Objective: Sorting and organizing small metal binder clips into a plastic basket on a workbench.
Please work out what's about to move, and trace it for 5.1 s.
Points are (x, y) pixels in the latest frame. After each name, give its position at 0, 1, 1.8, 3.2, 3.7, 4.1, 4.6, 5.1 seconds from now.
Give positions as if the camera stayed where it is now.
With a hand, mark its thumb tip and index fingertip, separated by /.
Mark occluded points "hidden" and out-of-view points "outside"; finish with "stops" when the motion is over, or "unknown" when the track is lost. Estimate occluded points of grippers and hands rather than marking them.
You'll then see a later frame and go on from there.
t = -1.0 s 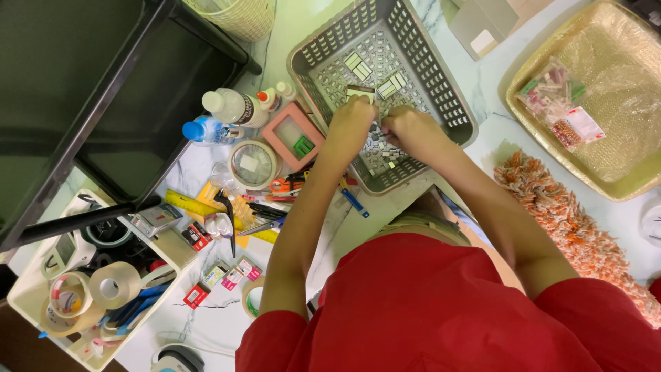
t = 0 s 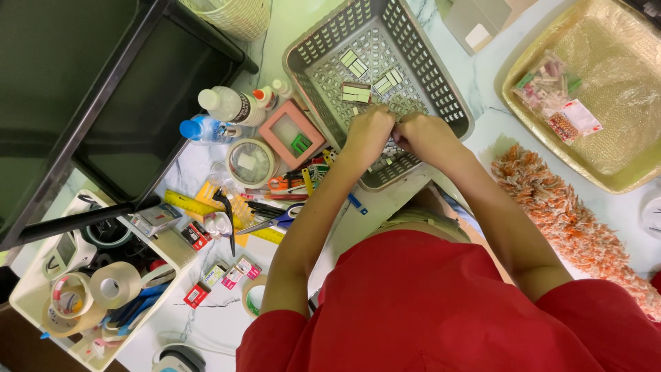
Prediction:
small silver staple strip: hidden (386, 101) (394, 104) (392, 104) (394, 107) (396, 107) (399, 105) (398, 70)
left hand: (385, 125)/(386, 124) (381, 103)/(388, 90) (391, 110)/(391, 95) (387, 106)/(389, 91) (386, 110)/(392, 96) (389, 112)/(394, 98) (392, 108)/(396, 96) (395, 72)/(394, 61)
right hand: (403, 144)/(402, 141) (402, 112)/(402, 108) (400, 112)/(404, 106) (398, 111)/(395, 96) (393, 120)/(398, 100) (394, 120)/(396, 96) (401, 116)/(398, 94) (404, 82)/(401, 61)

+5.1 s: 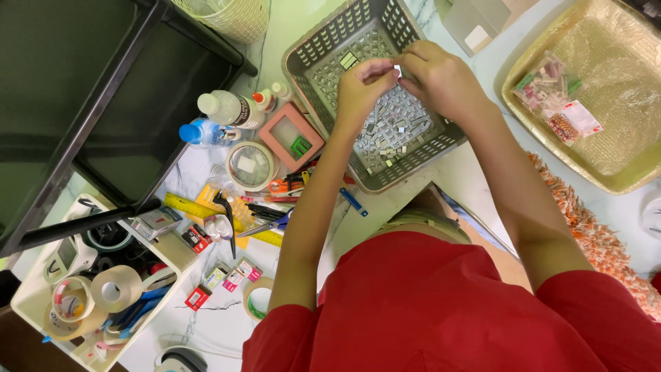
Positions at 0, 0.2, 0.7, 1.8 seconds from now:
small silver staple strip: (398, 71) (399, 67) (394, 74) (394, 99)
left hand: (394, 74)/(393, 62) (398, 69)/(389, 55) (392, 84)/(386, 61) (388, 101)/(390, 87)
right hand: (403, 83)/(400, 62) (403, 77)/(398, 59) (401, 84)/(395, 69) (437, 123)/(433, 125)

